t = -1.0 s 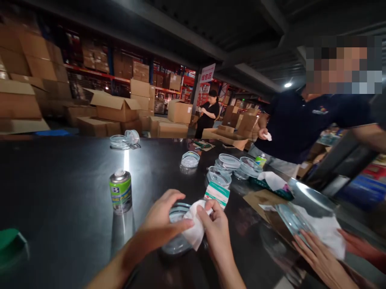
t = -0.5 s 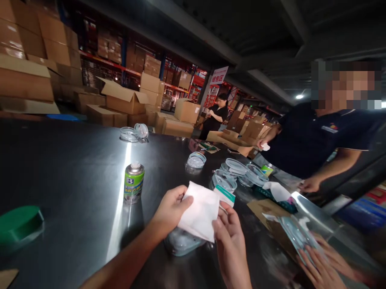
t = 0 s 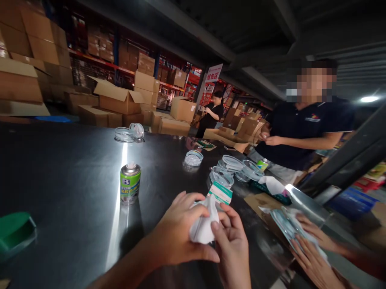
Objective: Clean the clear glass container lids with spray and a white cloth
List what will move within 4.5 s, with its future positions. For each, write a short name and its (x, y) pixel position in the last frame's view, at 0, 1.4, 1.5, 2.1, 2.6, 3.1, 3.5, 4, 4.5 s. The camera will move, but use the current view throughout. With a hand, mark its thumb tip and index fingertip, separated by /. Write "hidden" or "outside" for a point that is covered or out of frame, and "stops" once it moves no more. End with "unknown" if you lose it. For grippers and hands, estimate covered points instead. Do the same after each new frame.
white cloth: (204, 221) (188, 235) (186, 234) (192, 246) (207, 258) (215, 237) (222, 214) (224, 203) (224, 211)
left hand: (216, 250)/(211, 217) (190, 191)/(183, 205) (190, 191)/(182, 205) (197, 201)/(196, 199) (215, 220)/(207, 222) (208, 221)/(205, 232) (220, 242)/(232, 231) (134, 161)/(114, 149) (144, 180)/(143, 157)
right hand: (214, 220)/(220, 207) (196, 223)/(189, 211) (194, 223)/(189, 222) (199, 232)/(195, 241) (215, 231)/(207, 232) (221, 220)/(214, 223) (217, 214)/(217, 209) (224, 197)/(227, 194) (228, 198)/(226, 197)

